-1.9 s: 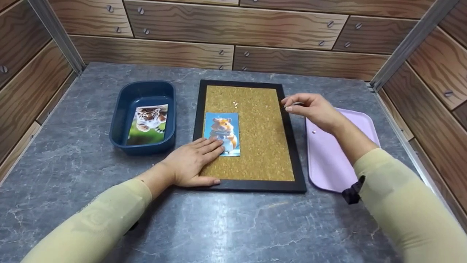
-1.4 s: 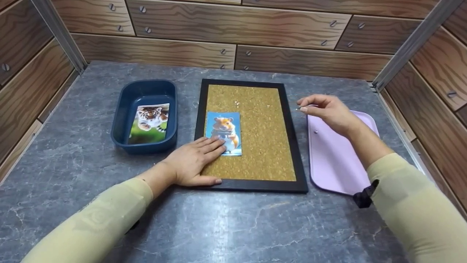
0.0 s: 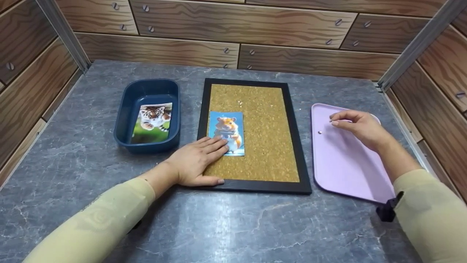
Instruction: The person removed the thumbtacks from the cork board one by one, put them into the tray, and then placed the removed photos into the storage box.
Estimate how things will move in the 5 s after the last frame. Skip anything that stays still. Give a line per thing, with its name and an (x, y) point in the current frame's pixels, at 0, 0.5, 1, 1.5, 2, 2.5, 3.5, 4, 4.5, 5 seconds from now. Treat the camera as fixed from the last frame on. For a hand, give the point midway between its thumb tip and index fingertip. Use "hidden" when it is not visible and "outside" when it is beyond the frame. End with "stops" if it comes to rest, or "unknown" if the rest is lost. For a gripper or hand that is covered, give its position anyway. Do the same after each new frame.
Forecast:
small silver thumbtack: (331, 121) (331, 128) (330, 132) (329, 135) stops
right hand: (334, 126) (337, 131) (335, 135) (334, 137) (334, 137) (333, 137) (334, 134) (335, 121) (315, 107) (282, 104)

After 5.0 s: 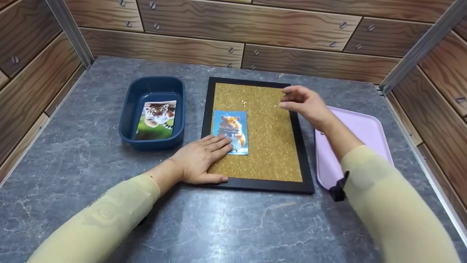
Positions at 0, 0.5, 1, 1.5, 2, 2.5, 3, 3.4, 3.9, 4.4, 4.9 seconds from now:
right hand: (286, 104) (263, 108) (257, 110) (254, 115) (253, 118) (251, 119) (252, 118) (251, 119) (251, 120) stops

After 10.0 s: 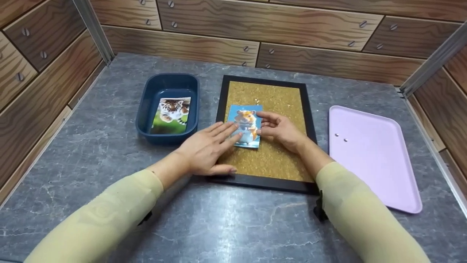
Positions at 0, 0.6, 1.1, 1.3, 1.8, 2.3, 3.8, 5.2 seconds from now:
blue hamster photo: (244, 126) (243, 126) (243, 124) (243, 124) (244, 121) (245, 114) (218, 91) (190, 95)
left hand: (246, 153) (223, 129) (195, 120) (185, 119) unknown
right hand: (263, 127) (264, 127) (264, 125) (264, 126) (265, 122) (266, 115) (240, 92) (212, 95)

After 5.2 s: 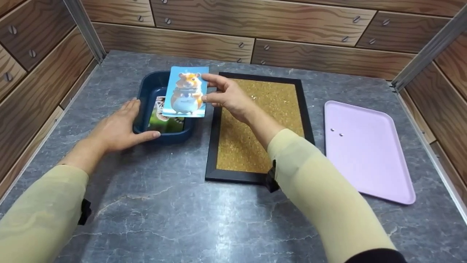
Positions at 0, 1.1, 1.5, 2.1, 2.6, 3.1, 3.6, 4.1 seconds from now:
blue hamster photo: (186, 92) (180, 102) (177, 105) (172, 109) (170, 109) (166, 111) stops
right hand: (209, 93) (202, 102) (199, 104) (195, 107) (192, 109) (188, 113) (189, 111) (194, 107)

